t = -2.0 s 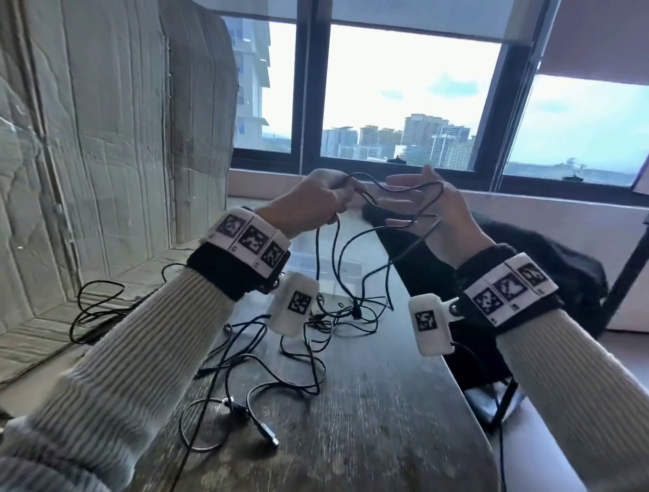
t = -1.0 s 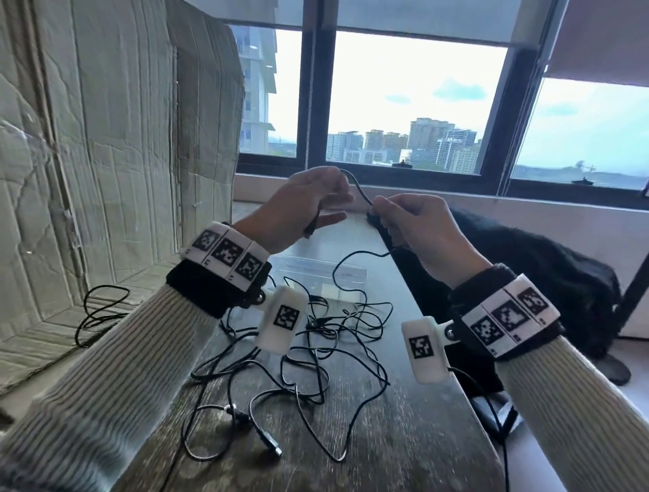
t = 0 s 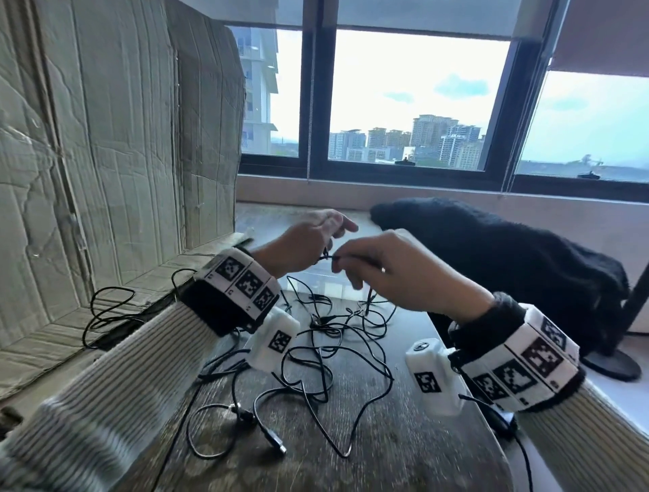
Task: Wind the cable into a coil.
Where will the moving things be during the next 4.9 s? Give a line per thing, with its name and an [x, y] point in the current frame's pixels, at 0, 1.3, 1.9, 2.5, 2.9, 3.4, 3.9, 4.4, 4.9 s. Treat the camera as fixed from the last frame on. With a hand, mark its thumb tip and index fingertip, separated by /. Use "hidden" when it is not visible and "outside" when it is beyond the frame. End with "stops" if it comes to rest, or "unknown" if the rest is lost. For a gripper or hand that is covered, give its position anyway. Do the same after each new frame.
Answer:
long black cable: [329, 257] [319, 261] [341, 207] [322, 276] [352, 237] [314, 229] [349, 260] [328, 246] [313, 229]
left hand: [338, 216]/[354, 232] [319, 202]/[338, 224] [318, 194]/[328, 219] [323, 204]/[338, 232] [360, 242]/[357, 269] [296, 194]/[317, 208] [357, 229]/[360, 271] [323, 208]/[347, 229] [308, 183]/[319, 203]
right hand: [341, 260]/[336, 274] [340, 265]/[330, 267] [374, 221]/[374, 231] [339, 281]/[337, 290] [366, 237]/[373, 243] [343, 281]/[337, 293] [355, 240]/[361, 249] [367, 249]/[367, 261] [339, 284]/[336, 301]

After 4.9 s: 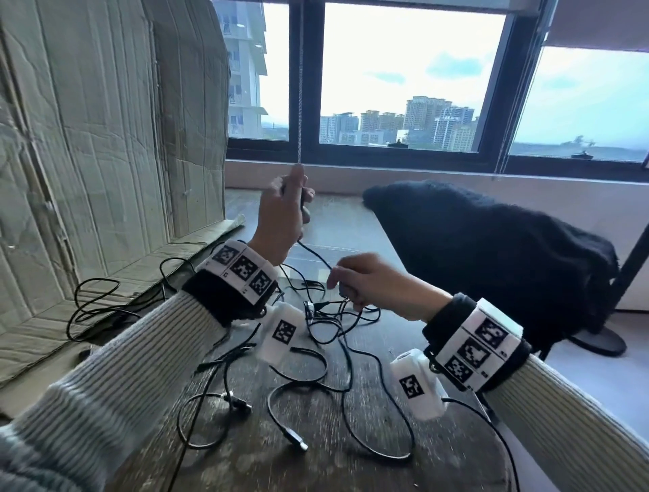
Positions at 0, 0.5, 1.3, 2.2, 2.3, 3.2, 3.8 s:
long black cable: [302, 213] [318, 237] [214, 149] [161, 71] [163, 82] [165, 65] [240, 104]
black USB cable with white tag: [309, 353] [309, 353] [342, 371] [348, 379] [342, 377] stops
left hand: [296, 164]/[308, 186] [350, 245]/[329, 261] [187, 95]/[207, 114] outside/[133, 19] [112, 10]/[141, 36] [154, 28]/[173, 68] [251, 78]/[246, 119]
right hand: [330, 270]/[328, 287] [329, 235]/[329, 244] [339, 328]/[333, 323] [357, 307]/[360, 298] [358, 295]/[356, 283] [366, 319]/[355, 280] [306, 184]/[302, 184]

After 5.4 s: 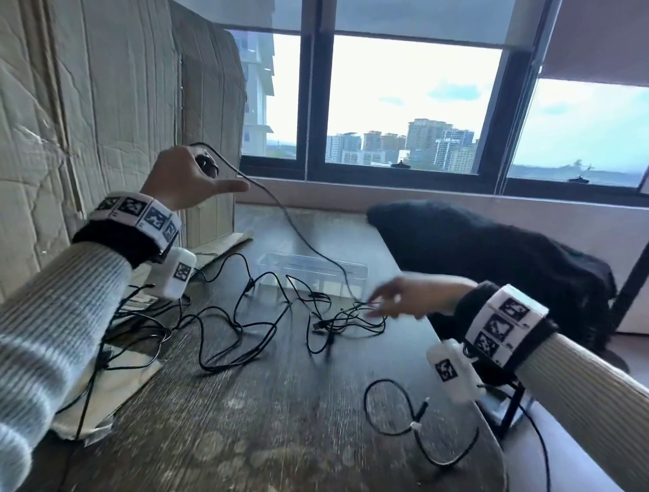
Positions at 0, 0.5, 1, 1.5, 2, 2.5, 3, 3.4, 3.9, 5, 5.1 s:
long black cable: [207, 164] [240, 173] [274, 205] [221, 177] [153, 176] [208, 182] [209, 186] [238, 184] [231, 161] [280, 190] [281, 181]
black USB cable with white tag: [446, 462] [437, 397] [446, 217] [339, 234] [318, 365] [288, 340] [266, 351] stops
left hand: [248, 187]/[212, 181] [281, 195]/[246, 186] [302, 234]/[275, 225] [253, 202]/[224, 199] [180, 197]/[141, 196] [230, 199]/[200, 202] [220, 201]/[202, 206] [277, 178]/[262, 176] [211, 113]/[239, 146] [279, 156]/[306, 159] [275, 145]/[293, 148]
right hand: [362, 315]/[368, 308] [402, 362]/[399, 359] [432, 181]/[469, 197] [368, 84]/[359, 89] [299, 330]/[297, 294] [314, 330]/[310, 328] [263, 304]/[253, 294] [277, 218]/[281, 216] [296, 245]/[287, 267] [335, 208]/[332, 213] [314, 218]/[308, 226]

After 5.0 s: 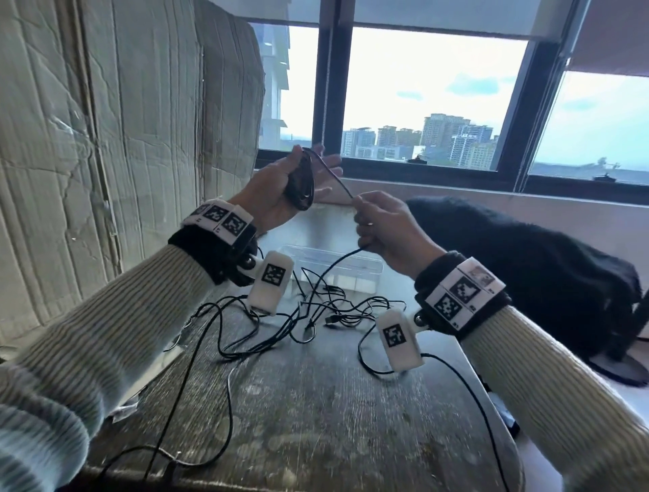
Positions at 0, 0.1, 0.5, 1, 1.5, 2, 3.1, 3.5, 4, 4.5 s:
long black cable: [301, 183] [303, 174] [297, 206] [300, 209] [284, 191] [265, 165] [318, 248] [316, 227] [317, 211] [329, 239]
left hand: [301, 148]/[327, 152] [297, 137]/[315, 140] [299, 135]/[309, 165] [321, 207]/[323, 215] [301, 168]/[312, 169] [255, 126]/[254, 142] [350, 239]/[340, 223] [338, 207]/[342, 207] [311, 178]/[318, 178] [314, 199]/[335, 214]
right hand: [355, 201]/[352, 206] [334, 211]/[328, 219] [308, 244]/[295, 247] [336, 193]/[341, 209] [337, 244]/[326, 250] [312, 228]/[310, 233] [367, 189]/[359, 195] [385, 209]/[376, 216] [334, 252]/[329, 246] [329, 244]/[338, 230]

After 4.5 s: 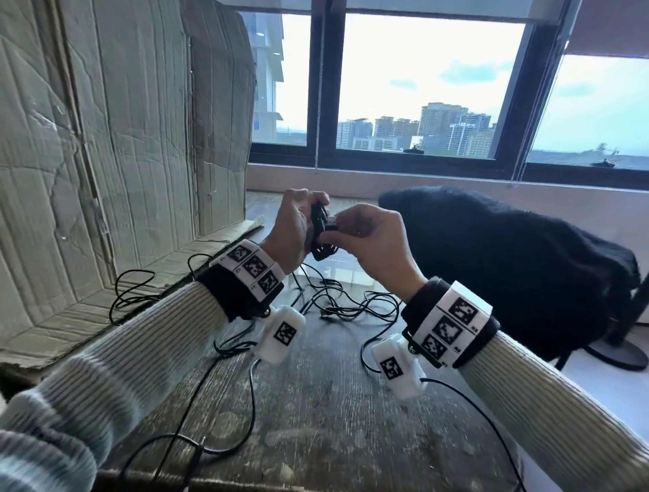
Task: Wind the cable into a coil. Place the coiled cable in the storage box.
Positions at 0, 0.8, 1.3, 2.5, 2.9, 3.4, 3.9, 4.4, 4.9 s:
long black cable: [321, 231] [340, 247] [331, 226] [353, 228] [358, 235] [360, 245] [389, 243] [367, 251] [373, 260]
left hand: [306, 191]/[328, 206] [331, 219]/[338, 212] [332, 215]/[331, 194] [352, 217]/[361, 195] [360, 227]/[366, 209] [361, 230]/[367, 211] [331, 297]/[334, 284] [328, 277]/[323, 280] [345, 246]/[357, 232]
right hand: [322, 237]/[330, 222] [345, 253]/[352, 236] [344, 236]/[346, 228] [333, 247]/[343, 233] [357, 252]/[351, 248] [358, 250]/[352, 246] [381, 248]/[390, 247] [362, 254]/[373, 249] [374, 254]/[381, 252]

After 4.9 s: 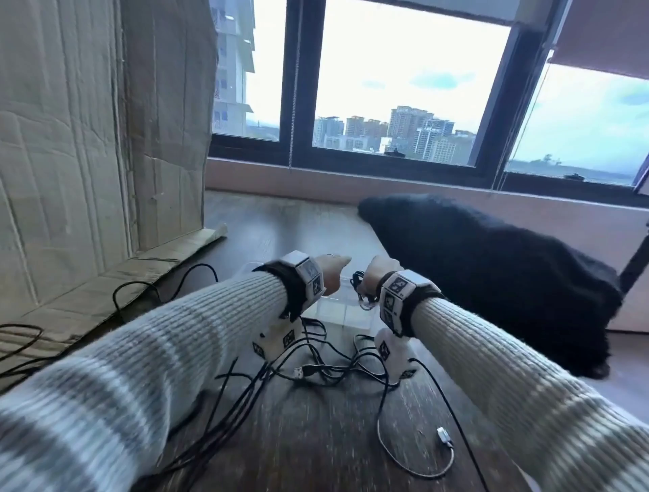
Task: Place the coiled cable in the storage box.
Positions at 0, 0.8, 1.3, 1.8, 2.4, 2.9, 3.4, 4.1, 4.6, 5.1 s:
long black cable: [363, 288] [367, 307] [366, 312] [364, 316] [368, 324] stops
black USB cable with white tag: [314, 343] [314, 343] [314, 343] [314, 343] [364, 364] [356, 293] [361, 255] [359, 240] [362, 245] [376, 237]
left hand: [332, 275]/[346, 255] [349, 291]/[355, 295] [359, 291]/[366, 292] [354, 303]/[347, 305] [343, 308]/[359, 304] [300, 319]/[309, 333] [284, 303]/[294, 316] [335, 228]/[343, 221] [346, 237]/[348, 231] [361, 238]/[363, 242]
right hand: [366, 283]/[373, 279] [363, 307]/[377, 295] [372, 307]/[377, 297] [374, 306]/[375, 303] [370, 368]/[385, 381] [474, 220]/[474, 224] [559, 195]/[567, 212] [377, 251]/[371, 263] [370, 252]/[370, 259] [385, 248]/[387, 255]

